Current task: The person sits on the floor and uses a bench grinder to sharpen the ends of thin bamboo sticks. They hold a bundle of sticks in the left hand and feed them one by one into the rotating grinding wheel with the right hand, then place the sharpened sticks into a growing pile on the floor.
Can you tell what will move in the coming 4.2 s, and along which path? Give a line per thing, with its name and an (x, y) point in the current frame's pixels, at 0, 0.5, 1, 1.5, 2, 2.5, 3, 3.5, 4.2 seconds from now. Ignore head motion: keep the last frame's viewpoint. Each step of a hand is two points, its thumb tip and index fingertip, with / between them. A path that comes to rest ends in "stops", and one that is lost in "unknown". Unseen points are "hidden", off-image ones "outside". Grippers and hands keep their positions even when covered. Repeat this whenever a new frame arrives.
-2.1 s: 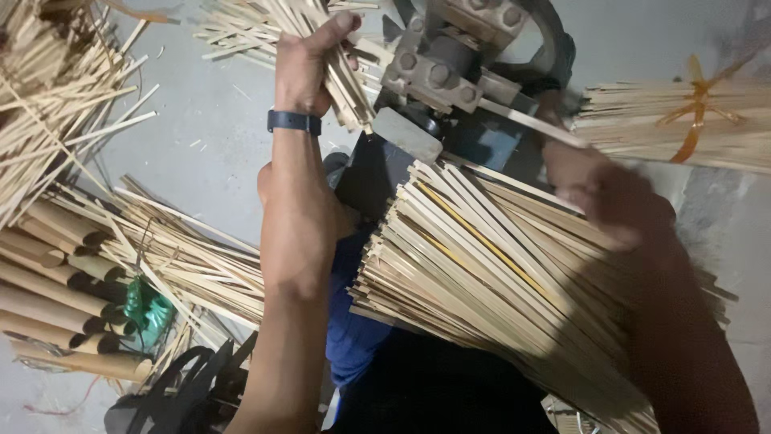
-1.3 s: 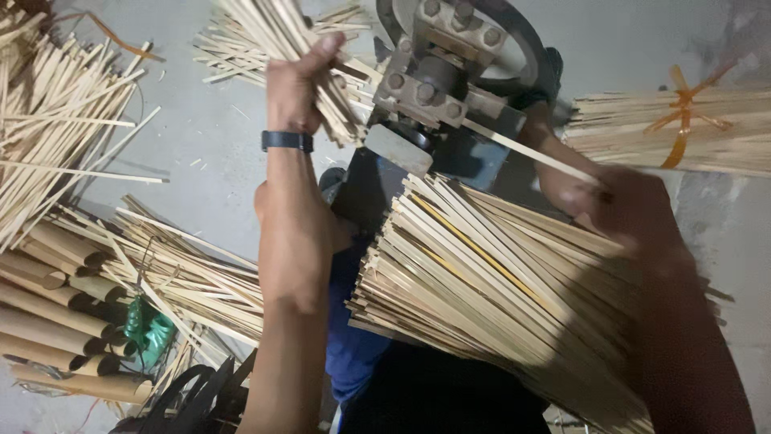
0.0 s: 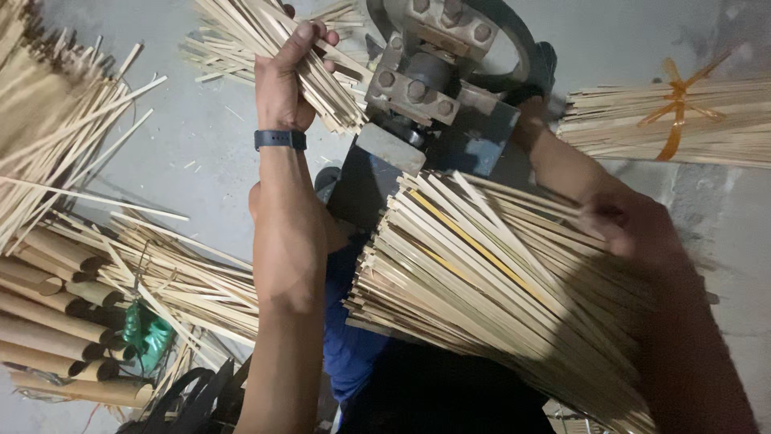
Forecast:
thick bundle of bamboo sticks: (292, 58) (277, 56) (293, 57) (257, 58) (301, 55) (157, 176) (225, 214) stops
thin bamboo stick: (572, 212) (549, 163) hidden hidden hidden hidden hidden hidden hidden
thin bamboo stick: hidden (558, 241) (557, 229) (574, 179) hidden hidden hidden hidden hidden
thin bamboo stick: hidden hidden hidden hidden hidden hidden hidden (599, 152) (539, 173)
left hand: (304, 30)/(300, 18) (296, 32)/(287, 20) (299, 33)/(301, 22) (275, 32)/(270, 24) (329, 36)/(324, 24) (186, 172)/(184, 170) (286, 243)/(241, 266) (317, 254)/(292, 260) (342, 63)/(338, 59)
right hand: (584, 218)/(588, 215) (565, 166)/(561, 164) (550, 244)/(549, 234) (527, 170)/(524, 153) (530, 205)/(531, 207) (550, 208)/(549, 203) (574, 196)/(576, 201) (643, 177)/(644, 167) (548, 185)/(557, 177)

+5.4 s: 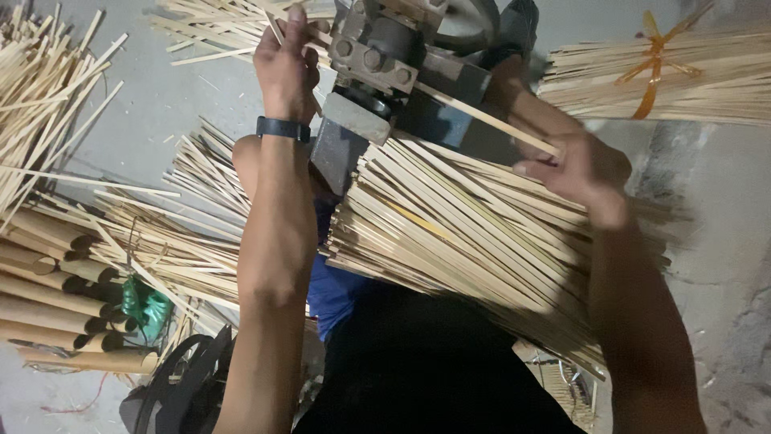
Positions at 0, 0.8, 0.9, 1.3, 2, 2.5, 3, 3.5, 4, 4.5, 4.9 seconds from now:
bundle of bamboo sticks: (284, 51) (271, 44) (277, 45) (286, 41) (266, 51) (270, 42) (251, 48) (278, 53) (216, 30) (268, 43) (276, 42)
thin bamboo stick: hidden (533, 135) (518, 128) (428, 92) hidden hidden hidden hidden hidden hidden hidden
thin bamboo stick: hidden hidden hidden hidden hidden (572, 184) (551, 147) (478, 116) hidden hidden hidden
thin bamboo stick: hidden hidden hidden hidden hidden hidden hidden hidden (553, 172) (506, 132) hidden
left hand: (292, 8)/(304, 28) outside/(284, 16) (282, 4)/(291, 19) outside/(292, 9) outside/(274, 19) outside/(270, 4) (231, 7)/(249, 20) (279, 7)/(293, 27) outside (289, 16)/(289, 23) outside/(282, 8)
right hand: (516, 166)/(521, 157) (551, 147)/(553, 142) (548, 145)/(546, 137) (493, 204)/(499, 193) (487, 156)/(484, 146) (527, 168)/(525, 165) (553, 147)/(551, 141) (528, 171)/(534, 167) (563, 174)/(566, 172) (531, 159)/(534, 152) (557, 170)/(560, 164)

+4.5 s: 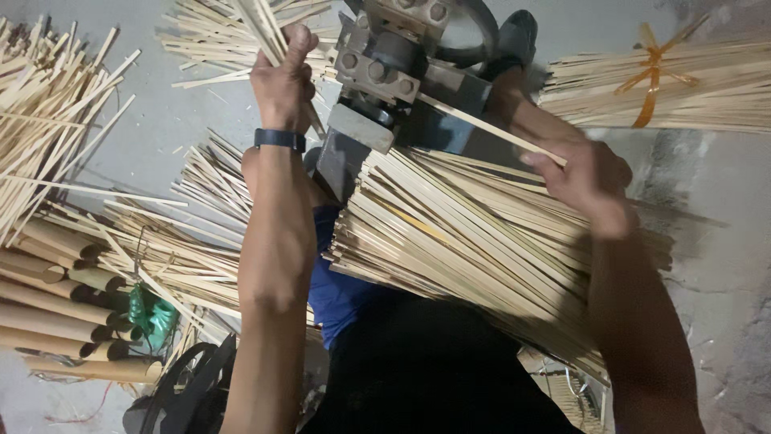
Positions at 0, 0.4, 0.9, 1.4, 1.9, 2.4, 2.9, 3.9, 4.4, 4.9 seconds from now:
bundle of bamboo sticks: (279, 58) (287, 57) (276, 58) (283, 55) (253, 53) (290, 53) (249, 55) (235, 55) (286, 61) (236, 52)
thin bamboo stick: hidden (549, 165) (487, 127) hidden hidden hidden hidden hidden hidden hidden
thin bamboo stick: hidden hidden hidden (529, 187) (530, 147) (333, 53) hidden hidden hidden hidden
thin bamboo stick: hidden hidden hidden hidden hidden hidden hidden (569, 161) (433, 102) hidden
left hand: (299, 32)/(299, 38) (279, 9)/(293, 25) (284, 14)/(282, 29) (270, 6)/(282, 23) (246, 8)/(259, 30) (291, 14)/(298, 37) (238, 8)/(249, 25) (216, 11)/(230, 18) (293, 15)/(296, 35) (204, 4)/(219, 13)
right hand: (538, 166)/(540, 159) (564, 176)/(566, 170) (509, 150)/(515, 130) (526, 191)/(529, 184) (542, 155)/(540, 155) (523, 189)/(522, 183) (549, 157)/(549, 149) (583, 162)/(579, 156) (522, 187)/(521, 179) (577, 183)/(578, 181)

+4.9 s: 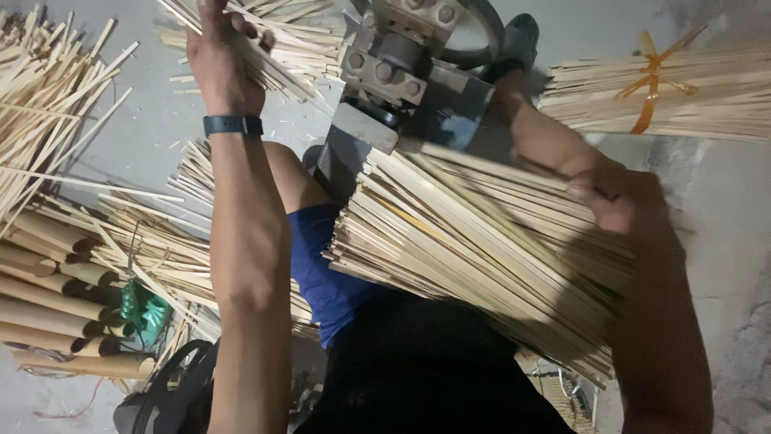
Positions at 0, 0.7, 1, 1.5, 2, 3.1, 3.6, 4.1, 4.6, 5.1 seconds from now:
bundle of bamboo sticks: (239, 48) (288, 52) (274, 51) (247, 54) (289, 61) (282, 55) (278, 49) (259, 46) (257, 51) (286, 50)
thin bamboo stick: (554, 183) (341, 60) hidden hidden hidden hidden hidden hidden hidden hidden
yellow bamboo stick: hidden hidden (527, 182) (573, 168) (367, 67) hidden hidden hidden hidden hidden
thin bamboo stick: hidden hidden hidden hidden hidden (541, 182) (511, 141) hidden hidden hidden
thin bamboo stick: hidden hidden hidden hidden hidden hidden hidden (543, 190) (569, 166) (351, 64)
left hand: outside/(222, 9) (291, 10)/(284, 20) (268, 6)/(275, 13) (253, 10)/(257, 33) (293, 17)/(299, 38) (282, 3)/(286, 20) (295, 11)/(284, 20) outside/(260, 9) (259, 8)/(258, 26) (301, 10)/(297, 19)
right hand: (577, 187)/(578, 185) (518, 207)/(522, 201) (519, 219)/(523, 211) (593, 178)/(591, 178) (527, 181)/(528, 177) (564, 183)/(562, 177) (525, 170)/(532, 163) (551, 187)/(550, 179) (594, 174)/(595, 169) (527, 195)/(528, 188)

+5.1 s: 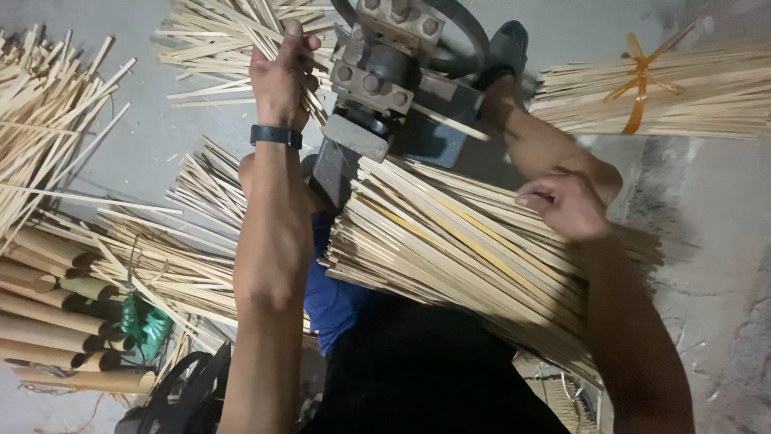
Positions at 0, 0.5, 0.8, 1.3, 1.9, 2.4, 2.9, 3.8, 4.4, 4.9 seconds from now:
bundle of bamboo sticks: (279, 63) (230, 55) (277, 73) (263, 66) (268, 63) (271, 62) (260, 59) (234, 57) (254, 60) (266, 60)
yellow bamboo stick: hidden (545, 160) (459, 124) (226, 25) hidden hidden hidden hidden hidden hidden
thin bamboo stick: hidden hidden hidden (523, 190) (497, 144) hidden hidden hidden hidden hidden
thin bamboo stick: hidden hidden hidden hidden hidden (526, 193) (495, 141) hidden hidden hidden
thin bamboo stick: hidden hidden hidden hidden hidden hidden hidden (551, 174) (511, 144) hidden
greenish bamboo stick: hidden hidden hidden hidden hidden hidden hidden hidden (547, 184) (560, 169)
left hand: (293, 24)/(289, 33) (223, 12)/(228, 29) (289, 30)/(280, 38) (253, 14)/(254, 23) (294, 43)/(279, 40) (277, 23)/(274, 38) (273, 23)/(268, 29) (228, 15)/(234, 32) (277, 33)/(271, 32) (269, 18)/(271, 26)
right hand: (521, 197)/(521, 190) (520, 160)/(527, 153) (510, 167)/(523, 145) (532, 191)/(534, 183) (536, 160)/(538, 156) (526, 197)/(529, 191) (518, 157)/(516, 149) (567, 177)/(567, 175) (551, 155)/(548, 153) (555, 176)/(556, 170)

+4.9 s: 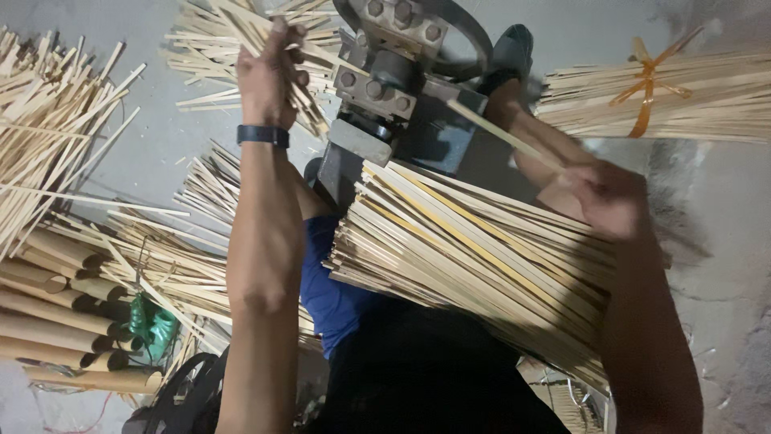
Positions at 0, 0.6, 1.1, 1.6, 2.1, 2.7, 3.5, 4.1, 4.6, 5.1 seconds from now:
bundle of bamboo sticks: (272, 66) (275, 72) (148, 140) (214, 184) (214, 184) (214, 184) hidden hidden hidden hidden
greenish bamboo stick: (566, 172) (464, 120) hidden hidden hidden hidden hidden hidden hidden hidden
thin bamboo stick: hidden hidden hidden hidden hidden (542, 144) (284, 47) hidden hidden hidden
yellowish bamboo stick: hidden hidden hidden hidden hidden hidden (525, 203) (538, 165) (471, 142) (171, 11)
left hand: (276, 25)/(278, 32) (294, 29)/(285, 32) (168, 120)/(160, 129) (271, 202)/(216, 206) (393, 183)/(397, 173) (352, 122)/(353, 97) (276, 34)/(284, 44) (274, 50)/(280, 65) (254, 42)/(283, 51) (231, 34)/(253, 34)
right hand: (561, 180)/(563, 174) (519, 175)/(526, 172) (532, 180)/(534, 176) (531, 179)/(532, 174) (529, 174)/(537, 173) (555, 152)/(559, 147) (527, 203)/(526, 195) (553, 175)/(557, 169) (517, 196)/(525, 175) (564, 177)/(569, 172)

